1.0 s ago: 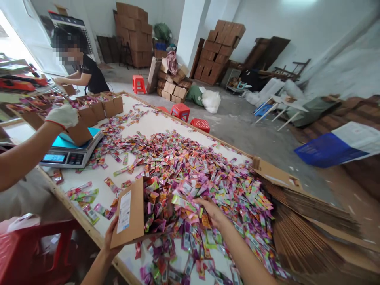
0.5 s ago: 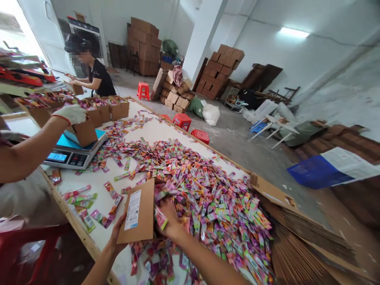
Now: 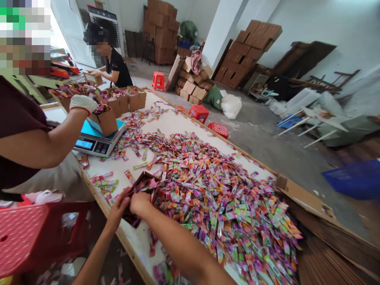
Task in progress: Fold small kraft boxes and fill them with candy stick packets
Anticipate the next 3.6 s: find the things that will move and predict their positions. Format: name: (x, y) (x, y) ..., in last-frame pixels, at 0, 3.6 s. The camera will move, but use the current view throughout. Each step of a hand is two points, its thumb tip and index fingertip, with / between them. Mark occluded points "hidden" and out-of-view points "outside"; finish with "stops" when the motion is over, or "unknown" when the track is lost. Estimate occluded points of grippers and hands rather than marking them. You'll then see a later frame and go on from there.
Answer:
left hand: (125, 196)/(127, 190) outside
right hand: (127, 202)/(130, 199) outside

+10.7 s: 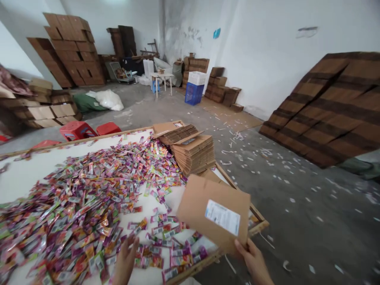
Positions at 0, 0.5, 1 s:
small kraft box with white label: (214, 212) (154, 240) (140, 246)
left hand: (138, 235)/(136, 233) (110, 232)/(110, 225) (123, 247)/(119, 229)
right hand: (231, 237)/(232, 236) (180, 235)/(175, 218) (154, 231)/(156, 220)

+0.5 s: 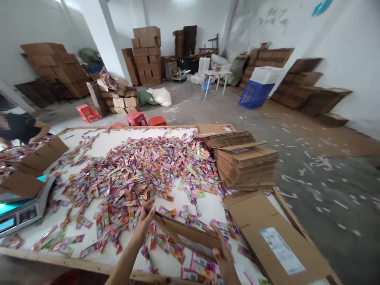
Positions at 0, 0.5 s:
small kraft box with white label: (185, 235) (171, 233)
left hand: (152, 207)/(151, 201) (158, 224)/(156, 209)
right hand: (215, 247)/(209, 226) (185, 226)/(188, 218)

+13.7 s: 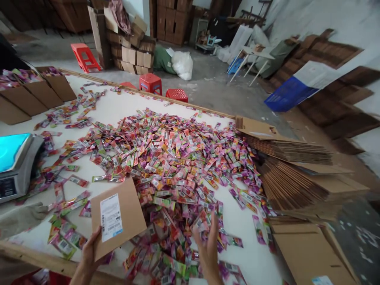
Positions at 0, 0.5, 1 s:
small kraft box with white label: (118, 216) (127, 210) (117, 214)
handful of candy stick packets: (175, 222) (155, 194) (118, 196)
left hand: (107, 227)/(108, 221) (111, 218)/(113, 215) (100, 202)/(103, 196)
right hand: (188, 226)/(203, 212) (161, 190)/(155, 187) (109, 227)/(110, 218)

